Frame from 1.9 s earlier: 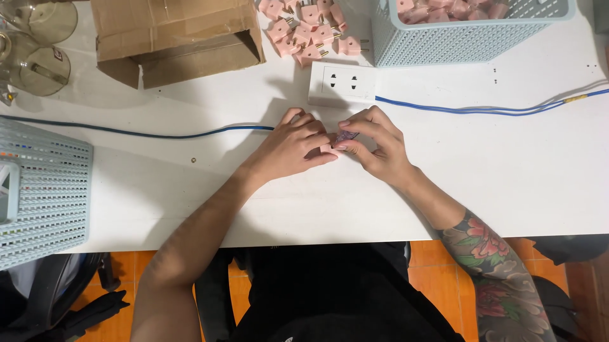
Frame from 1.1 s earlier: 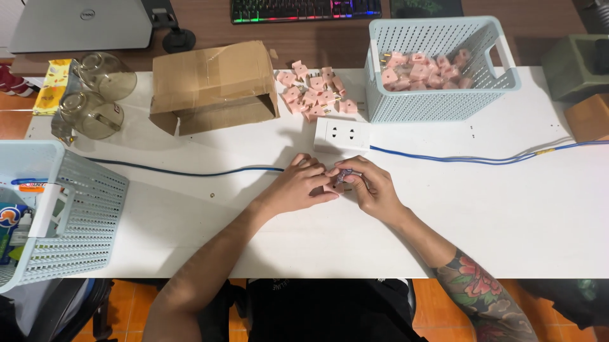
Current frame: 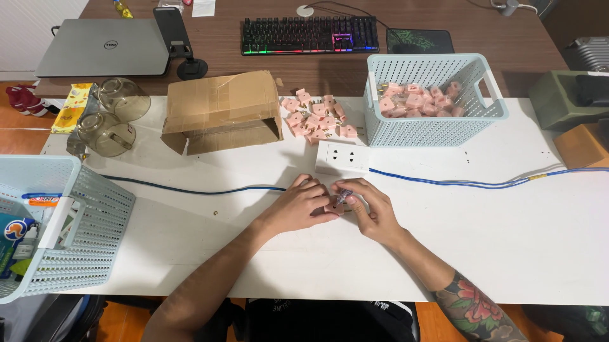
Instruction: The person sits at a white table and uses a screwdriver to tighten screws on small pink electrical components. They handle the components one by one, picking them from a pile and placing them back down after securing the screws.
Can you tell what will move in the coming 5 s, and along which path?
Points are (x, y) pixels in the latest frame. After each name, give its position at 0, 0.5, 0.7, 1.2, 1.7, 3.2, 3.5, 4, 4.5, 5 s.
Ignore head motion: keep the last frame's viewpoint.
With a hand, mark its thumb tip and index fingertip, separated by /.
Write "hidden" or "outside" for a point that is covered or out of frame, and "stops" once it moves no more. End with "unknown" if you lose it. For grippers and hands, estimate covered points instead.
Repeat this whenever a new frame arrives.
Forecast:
clear-handled tester screwdriver: (342, 198) (339, 200) (342, 198) (341, 196) (342, 194) (341, 196) (359, 185) (379, 176) (361, 215) (353, 211)
pink plug base with prongs: (332, 209) (331, 208) (334, 209) (332, 206) (332, 206) (329, 208) (334, 207) (331, 197) (314, 172) (312, 170)
pink plug cover: (332, 208) (331, 207) (334, 208) (332, 205) (332, 205) (329, 207) (334, 206) (331, 198) (314, 172) (311, 170)
brass plug pin: hidden hidden hidden hidden hidden hidden hidden (341, 193) (322, 164) (318, 161)
left hand: (337, 217)/(330, 205) (338, 216)/(330, 205) (337, 216)/(328, 207) (337, 215)/(330, 205) (337, 214)/(327, 206) (337, 220)/(328, 202) (333, 218)/(331, 207) (327, 192)/(337, 173) (304, 168)/(310, 152) (302, 167)/(307, 151)
right hand: (348, 196)/(337, 183) (338, 205)/(334, 188) (347, 199)/(336, 183) (338, 200)/(333, 182) (346, 195)/(336, 178) (336, 203)/(335, 182) (360, 185)/(362, 165) (365, 172)/(367, 160) (339, 214)/(334, 211) (336, 206)/(330, 199)

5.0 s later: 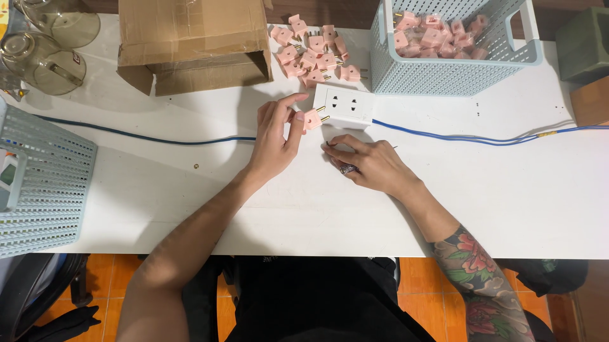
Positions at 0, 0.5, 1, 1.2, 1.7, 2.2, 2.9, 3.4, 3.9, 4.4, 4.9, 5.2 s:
clear-handled tester screwdriver: (354, 167) (349, 157) (358, 160) (354, 164) (365, 160) (369, 146) (386, 126) (366, 126) (347, 127) (347, 127) (365, 129) (381, 121)
pink plug base with prongs: (312, 120) (311, 118) (330, 151) (330, 157) stops
pink plug cover: (311, 120) (310, 118) (328, 150) (328, 155) (334, 147) (348, 142) stops
dark blue cable with stripped end: (181, 143) (181, 143) (181, 143) (181, 143) (181, 143) (181, 143) (181, 143) (181, 143) (146, 137) (181, 144) stops
brass plug pin: (321, 109) (320, 108) hidden hidden hidden (339, 153) stops
small dark screw: (326, 143) (326, 128) (337, 131) stops
left hand: (300, 116)/(307, 97) (300, 114)/(308, 97) (324, 145)/(327, 135) (326, 151)/(328, 142) (326, 175)/(328, 134) (331, 167)/(327, 151) (332, 167)/(329, 151) (331, 167)/(328, 149) (276, 146)/(272, 136) (325, 169)/(326, 141) (331, 167)/(329, 151) (331, 165)/(329, 153)
right hand: (336, 161)/(329, 153) (333, 150)/(329, 143) (333, 162)/(335, 142) (333, 168)/(335, 150) (339, 163)/(340, 144) (349, 151)/(350, 136) (386, 134)/(389, 124) (379, 135)/(383, 127) (347, 156)/(347, 146) (342, 154)/(345, 139) (371, 139)/(375, 127) (372, 124)/(377, 113)

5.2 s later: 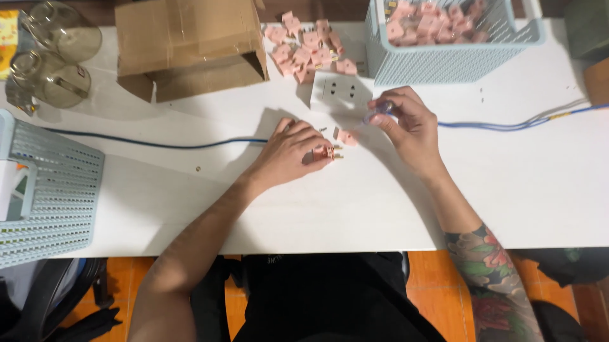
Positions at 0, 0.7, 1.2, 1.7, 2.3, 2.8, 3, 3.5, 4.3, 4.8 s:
clear-handled tester screwdriver: (377, 113) (350, 133) (340, 141) (337, 144) (337, 147) (339, 143) (341, 145) (372, 110) (361, 125) (352, 125)
dark blue cable with stripped end: (185, 147) (185, 147) (185, 147) (185, 147) (185, 147) (185, 147) (185, 147) (185, 147) (162, 148) (180, 143)
left hand: (330, 161)/(327, 149) (330, 159)/(327, 148) (331, 160)/(324, 148) (333, 161)/(323, 152) (331, 160)/(322, 150) (331, 159)/(322, 149) (331, 159)/(323, 148) (308, 136)/(306, 127) (274, 141)/(263, 141) (298, 135)/(285, 150)
right hand: (367, 117)/(372, 106) (353, 136)/(344, 112) (348, 139)/(339, 122) (335, 144)/(331, 125) (335, 146)/(329, 123) (336, 144)/(333, 119) (340, 143)/(342, 119) (367, 113)/(383, 104) (366, 127)/(364, 120) (340, 131)/(341, 123)

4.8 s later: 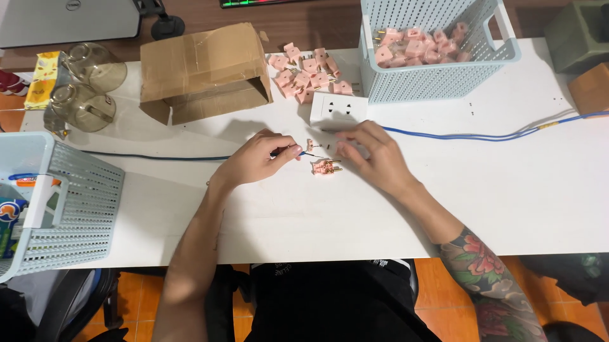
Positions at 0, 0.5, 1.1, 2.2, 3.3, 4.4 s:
brass plug pin: (335, 161) (335, 161) hidden (334, 163) (324, 159) (324, 151)
left hand: (300, 149)/(289, 164) (311, 156)/(307, 155) (317, 159)/(311, 163) (323, 176)/(319, 160) (324, 162)/(319, 153) (314, 155)/(322, 144)
right hand: (338, 145)/(339, 138) (336, 154)/(336, 149) (329, 156)/(329, 151) (340, 164)/(340, 159) (331, 166)/(331, 162) (334, 157)/(330, 154)

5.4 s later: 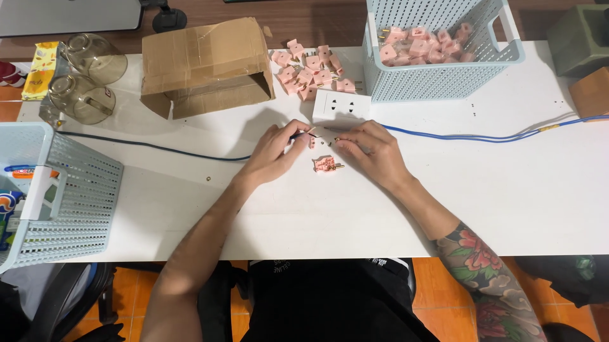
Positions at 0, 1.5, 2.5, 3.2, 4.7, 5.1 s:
brass plug pin: (334, 141) (327, 150) (332, 158) stops
left hand: (308, 138)/(310, 135) (315, 154)/(303, 166) (319, 171)/(324, 150) (319, 169)/(323, 153) (315, 167)/(323, 158) (314, 168)/(323, 158)
right hand: (337, 143)/(340, 138) (330, 152)/(331, 147) (332, 159)/(333, 155) (333, 160)/(332, 154) (365, 141)/(367, 133) (366, 135)/(368, 125)

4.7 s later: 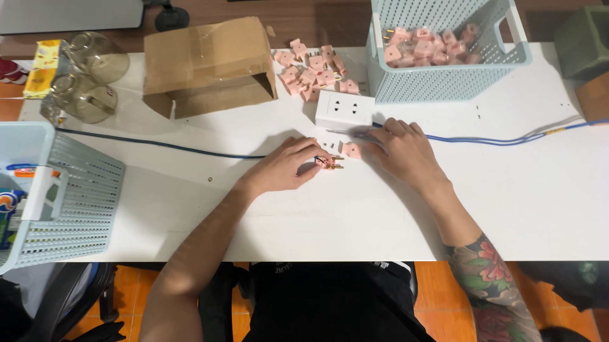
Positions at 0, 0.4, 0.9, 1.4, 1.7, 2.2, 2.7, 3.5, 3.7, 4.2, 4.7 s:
clear-handled tester screwdriver: (360, 133) (357, 131) (361, 115) (339, 136) (340, 139) (339, 138) (336, 144) (336, 150) stops
right hand: (369, 143)/(371, 135) (370, 137)/(373, 127) (363, 112)/(362, 102) (350, 130)/(345, 111) (343, 139)/(342, 119) (337, 143)/(344, 116) (343, 139)/(337, 123) (338, 148)/(335, 130) (332, 150)/(327, 137) (335, 144)/(325, 130) (331, 148)/(328, 133)

